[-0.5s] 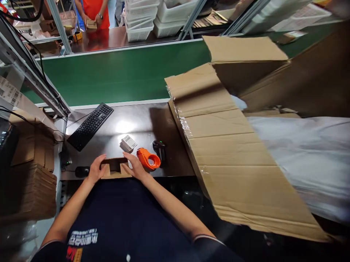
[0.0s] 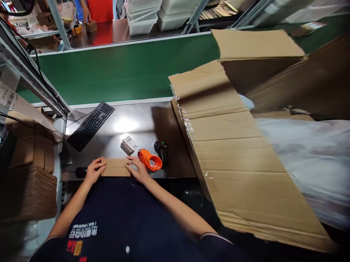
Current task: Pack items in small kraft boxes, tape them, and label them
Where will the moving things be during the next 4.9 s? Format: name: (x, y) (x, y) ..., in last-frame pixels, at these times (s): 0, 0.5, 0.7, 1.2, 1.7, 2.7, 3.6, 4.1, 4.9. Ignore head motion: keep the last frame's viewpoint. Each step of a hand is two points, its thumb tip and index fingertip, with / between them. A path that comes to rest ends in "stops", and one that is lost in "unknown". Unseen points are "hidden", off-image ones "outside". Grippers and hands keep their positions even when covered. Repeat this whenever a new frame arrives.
small kraft cardboard box: (116, 167) (118, 167) (119, 167) (113, 163) (112, 159) (110, 158) (113, 158) (112, 155) (121, 156)
orange tape dispenser: (150, 160) (148, 159) (148, 165) (122, 168) (122, 165) (117, 160) (147, 171) (146, 170) (150, 165)
left hand: (105, 168)/(106, 163) (108, 162)/(108, 155) (110, 161)/(109, 150) (109, 155)/(110, 154) (104, 155)/(104, 158) (104, 157)/(113, 154) (119, 172)/(121, 157) (117, 170)/(125, 163) (113, 166)/(116, 152)
right hand: (126, 167)/(126, 164) (146, 168)/(149, 168) (147, 173)/(146, 175) (127, 176)/(131, 177) (126, 173)/(131, 174) (120, 166)/(128, 169) (142, 177)/(142, 178) (137, 173)/(143, 176) (141, 152)/(145, 148)

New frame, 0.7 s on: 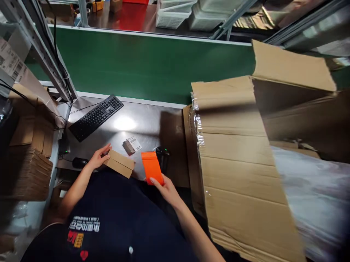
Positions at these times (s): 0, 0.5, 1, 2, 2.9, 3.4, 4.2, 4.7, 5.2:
small kraft cardboard box: (119, 164) (113, 159) (113, 154) (111, 153) (115, 154) (114, 151) (124, 154) (109, 162) (114, 162)
small grey product pack with barcode: (132, 146) (132, 146) (132, 146) (132, 146) (132, 146) (132, 146) (132, 146) (119, 155) (118, 163)
orange tape dispenser: (152, 168) (125, 168) (126, 164) (123, 159) (151, 175) (148, 172) (153, 168) (156, 165) (156, 165)
left hand: (111, 156)/(111, 144) (111, 150)/(111, 148) (106, 149)/(105, 152) (106, 151)/(114, 149) (118, 168)/(123, 154) (116, 166)/(125, 160) (113, 162)/(120, 148) (101, 169)/(99, 150) (107, 169)/(108, 150)
right hand: (147, 175)/(144, 176) (128, 175)/(131, 176) (127, 172)/(131, 173) (123, 164)/(129, 168) (142, 178)/(141, 178) (136, 172)/(141, 176) (143, 153)/(148, 149) (125, 160)/(122, 147) (119, 170)/(118, 159)

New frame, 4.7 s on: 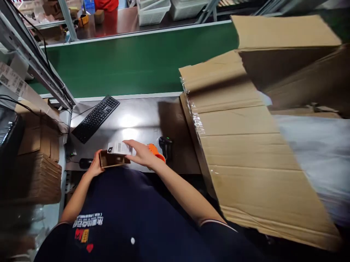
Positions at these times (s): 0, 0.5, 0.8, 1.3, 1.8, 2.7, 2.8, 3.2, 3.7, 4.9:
small kraft cardboard box: (113, 159) (118, 158) (125, 156) (122, 160) (122, 156) (122, 158) (122, 158) (122, 154) (118, 152) (120, 148)
small grey product pack with barcode: (119, 149) (120, 157) (125, 156) (125, 156) hidden hidden hidden hidden hidden hidden
orange tape dispenser: (156, 153) (156, 153) (156, 153) (156, 153) (156, 153) (127, 150) (129, 153) (131, 157) (130, 157) (135, 155)
left hand: (107, 168)/(102, 150) (112, 167)/(111, 148) (108, 159)/(112, 149) (114, 158)/(115, 148) (113, 159)/(115, 154) (121, 149)/(120, 145) (120, 146)/(119, 144) (121, 148)/(121, 152) (109, 141)/(107, 145) (120, 155)/(121, 144)
right hand: (126, 153)/(121, 142) (123, 165)/(120, 155) (141, 152)/(138, 145) (131, 159)/(129, 150) (130, 157)/(130, 153) (131, 158)/(130, 156) (130, 161)/(130, 159) (134, 165)/(131, 162) (131, 163)/(132, 163) (135, 164)/(136, 164)

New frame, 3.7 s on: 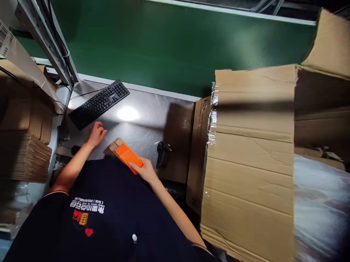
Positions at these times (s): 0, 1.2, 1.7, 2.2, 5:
small kraft cardboard box: (115, 147) (119, 144) (126, 150) (127, 149) (130, 145)
orange tape dispenser: (129, 158) (135, 159) (158, 180) (162, 179) (175, 160)
left hand: (107, 132)/(105, 135) (117, 150)/(120, 138) (114, 150)/(120, 134) (113, 150)/(124, 136) (23, 33)/(30, 35)
right hand: (127, 162)/(127, 161) (131, 164)/(132, 163) (143, 176)/(144, 178) (142, 173)/(144, 174) unknown

